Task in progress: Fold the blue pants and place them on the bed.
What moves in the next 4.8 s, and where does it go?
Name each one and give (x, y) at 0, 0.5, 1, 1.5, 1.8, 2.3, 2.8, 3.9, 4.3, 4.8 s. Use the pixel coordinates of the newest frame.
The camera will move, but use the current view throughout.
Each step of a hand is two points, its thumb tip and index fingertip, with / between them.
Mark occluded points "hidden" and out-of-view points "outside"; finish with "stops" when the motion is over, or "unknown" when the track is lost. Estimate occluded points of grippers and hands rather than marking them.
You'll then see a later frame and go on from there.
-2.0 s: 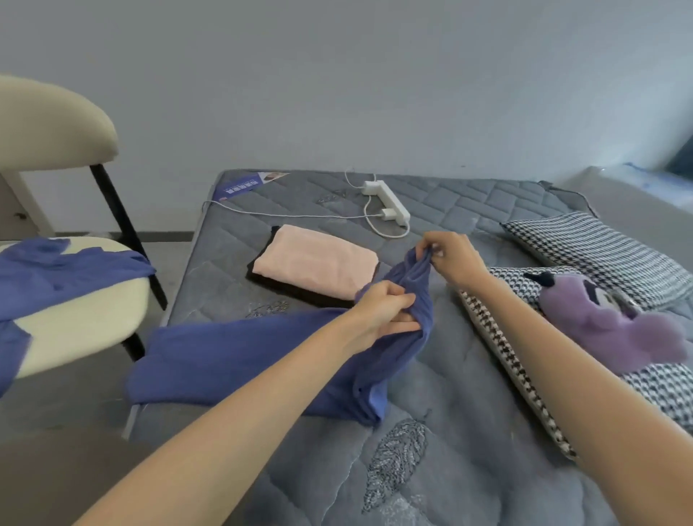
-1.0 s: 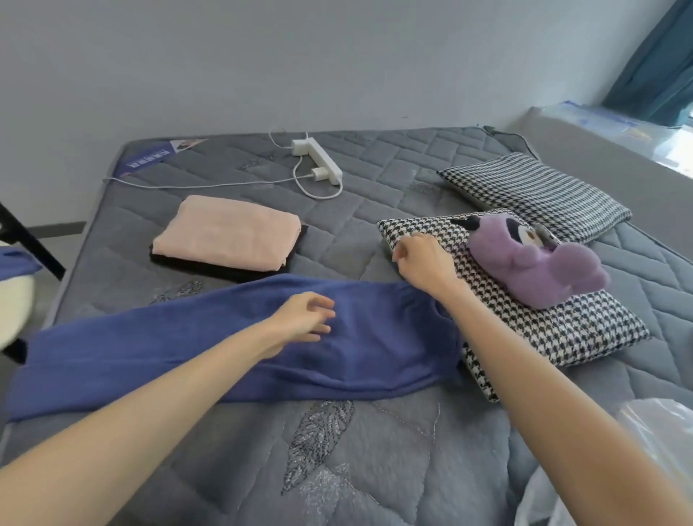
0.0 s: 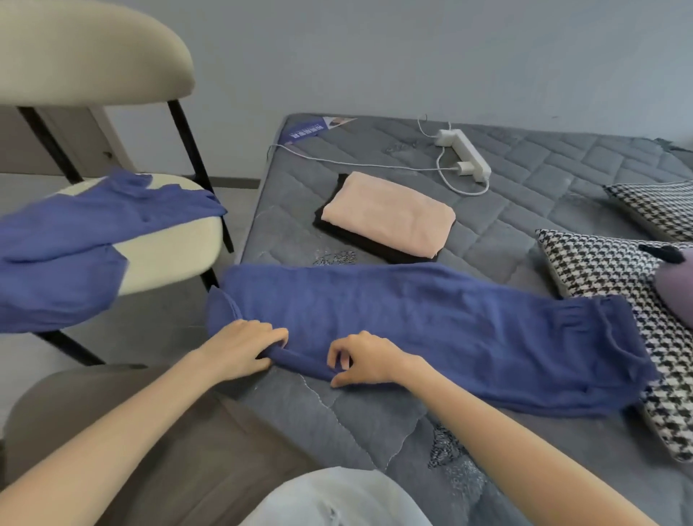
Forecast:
blue pants: (422, 325) (385, 328) (334, 316) (320, 309) (302, 300) (259, 335) (267, 325) (449, 318) (445, 326) (437, 327)
left hand: (274, 354)/(279, 344) (200, 371)/(204, 368) (197, 351)/(200, 373) (195, 336)/(198, 338) (176, 320)/(180, 320) (170, 324)/(167, 326) (173, 311)/(167, 318) (334, 385)/(332, 331) (335, 375)/(334, 351) (301, 338)/(306, 311)
right hand: (330, 379)/(333, 365) (295, 364)/(292, 374) (240, 321)/(231, 328) (231, 321)/(227, 327) (229, 290)/(218, 289) (199, 293)/(163, 296) (205, 279)/(197, 269) (362, 286)/(379, 285) (340, 291)/(347, 299) (370, 296)/(370, 306)

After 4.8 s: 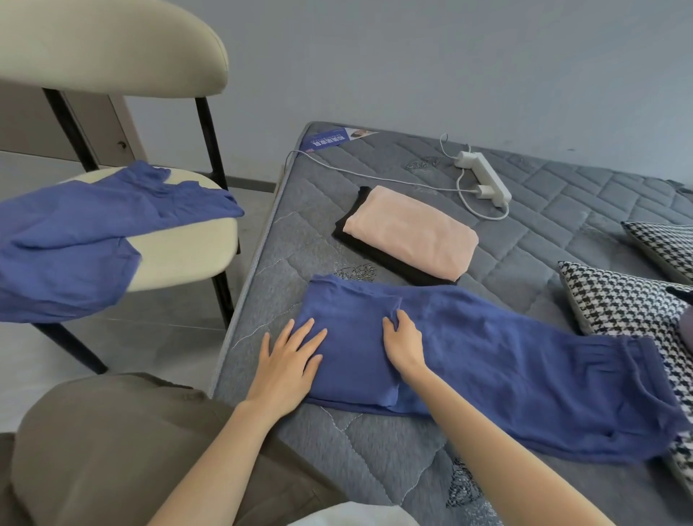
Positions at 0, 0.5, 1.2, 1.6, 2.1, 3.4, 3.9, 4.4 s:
blue pants: (476, 363) (476, 363) (408, 363) (405, 363) (402, 359) (354, 330) (405, 352) (408, 339)
left hand: (320, 355)/(323, 325) (301, 338)/(295, 315) (297, 337)/(297, 341) (301, 338)/(297, 342) (299, 358)/(288, 369) (239, 276)/(234, 280) (392, 337)/(381, 336) (424, 371)/(419, 368)
right hand: (390, 316)/(388, 326) (334, 290)/(333, 273) (312, 269)/(325, 283) (306, 273)/(317, 277) (314, 275)/(319, 271) (302, 220)/(306, 210) (394, 259)/(391, 240) (432, 291)/(419, 277)

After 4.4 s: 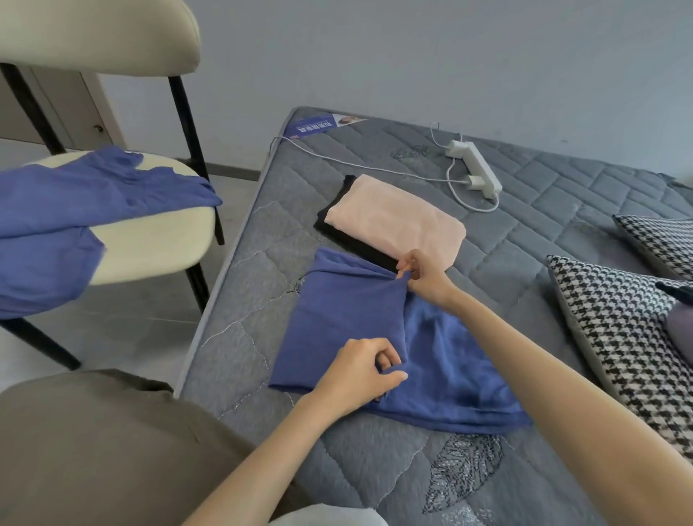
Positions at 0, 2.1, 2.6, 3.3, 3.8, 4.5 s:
blue pants: (390, 336) (394, 348) (394, 350) (297, 320) (345, 344) (362, 337)
left hand: (403, 371)/(398, 368) (302, 319)/(293, 332) (306, 343)/(298, 351) (183, 280)/(173, 292) (316, 301)/(309, 291) (416, 407)/(417, 393)
right hand: (416, 285)/(402, 271) (323, 238)/(310, 245) (324, 270)/(312, 261) (270, 208)/(257, 210) (355, 217)/(343, 214) (453, 307)/(437, 309)

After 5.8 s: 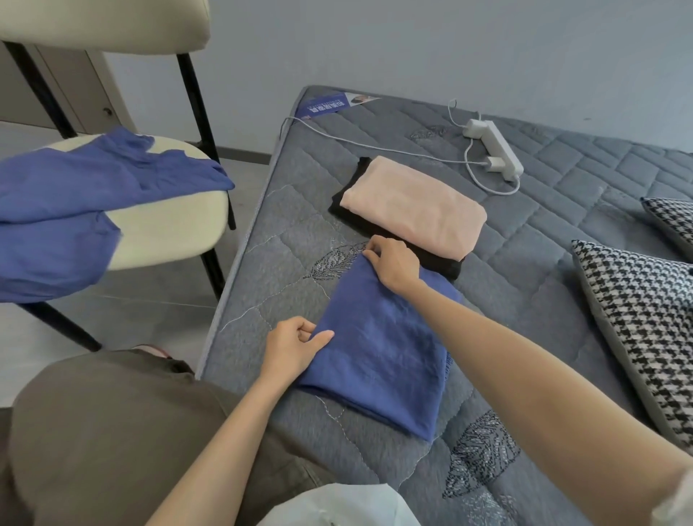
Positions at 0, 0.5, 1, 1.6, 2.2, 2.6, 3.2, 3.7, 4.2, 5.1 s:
blue pants: (381, 345) (378, 343) (377, 339) (374, 337) (358, 268) (400, 189) (412, 208) (414, 213) (416, 199) (413, 203)
left hand: (329, 332)/(316, 335) (329, 331)/(315, 332) (352, 293)/(343, 307) (354, 290)/(354, 296) (312, 235)/(316, 231) (368, 168)/(356, 171) (418, 204)/(399, 206) (444, 224)/(446, 233) (379, 173)/(385, 180) (425, 163)/(432, 141)
right hand: (367, 247)/(371, 253) (379, 246)/(378, 246) (432, 320)/(452, 303) (409, 316)/(426, 317) (373, 216)/(381, 201) (417, 147)/(414, 114) (426, 171)/(443, 151) (447, 184)/(463, 176) (417, 180)/(422, 158) (445, 189)/(458, 171)

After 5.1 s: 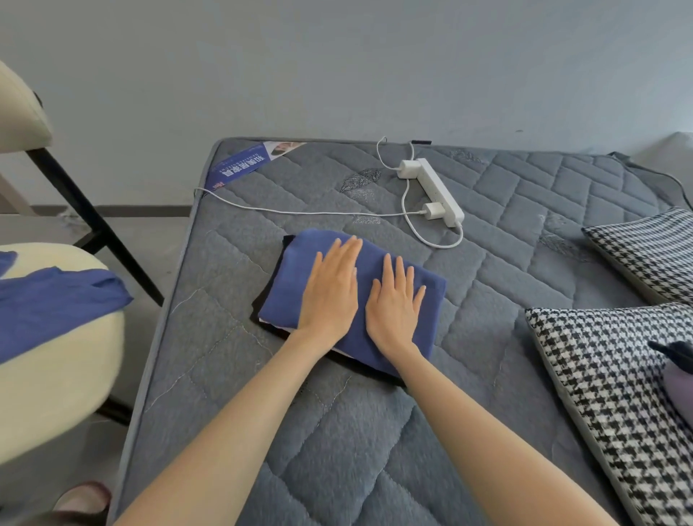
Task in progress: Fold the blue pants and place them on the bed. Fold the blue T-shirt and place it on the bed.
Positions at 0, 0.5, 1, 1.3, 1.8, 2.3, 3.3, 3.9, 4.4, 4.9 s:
blue T-shirt with leaf embroidery: (45, 304) (45, 304) (45, 304) (45, 304) (45, 304) (45, 304) outside outside hidden hidden
left hand: (350, 265)/(354, 235) (337, 283)/(335, 256) (310, 281)/(306, 256) (265, 272)/(267, 243) outside outside outside unknown
right hand: (380, 281)/(392, 254) (373, 287)/(385, 262) (377, 290)/(390, 265) (355, 264)/(358, 240) (130, 307)/(118, 284) outside outside outside unknown

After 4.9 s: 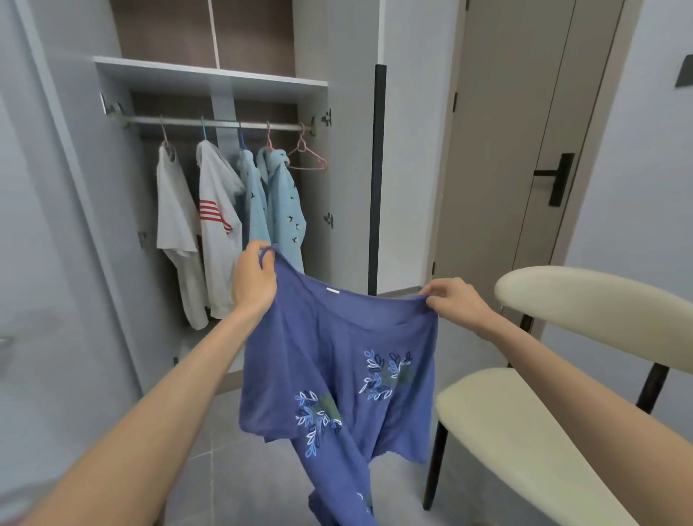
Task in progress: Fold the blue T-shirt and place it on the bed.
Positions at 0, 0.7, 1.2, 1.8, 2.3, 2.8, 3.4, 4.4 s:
blue T-shirt with leaf embroidery: (341, 385) (396, 382) (425, 382) (414, 371) (420, 378) (445, 388) (466, 353) hidden
left hand: (265, 248)/(270, 247) (303, 253)/(311, 252) (362, 265)/(353, 277) (330, 245)/(341, 253) (365, 258)/(367, 270) (369, 271)/(377, 279) (406, 231)/(411, 236) outside
right hand: (434, 300)/(421, 305) (456, 283)/(452, 292) (522, 248)/(512, 250) (496, 284)/(493, 292) (523, 265)/(525, 273) (531, 264)/(536, 271) (589, 245)/(593, 251) unknown

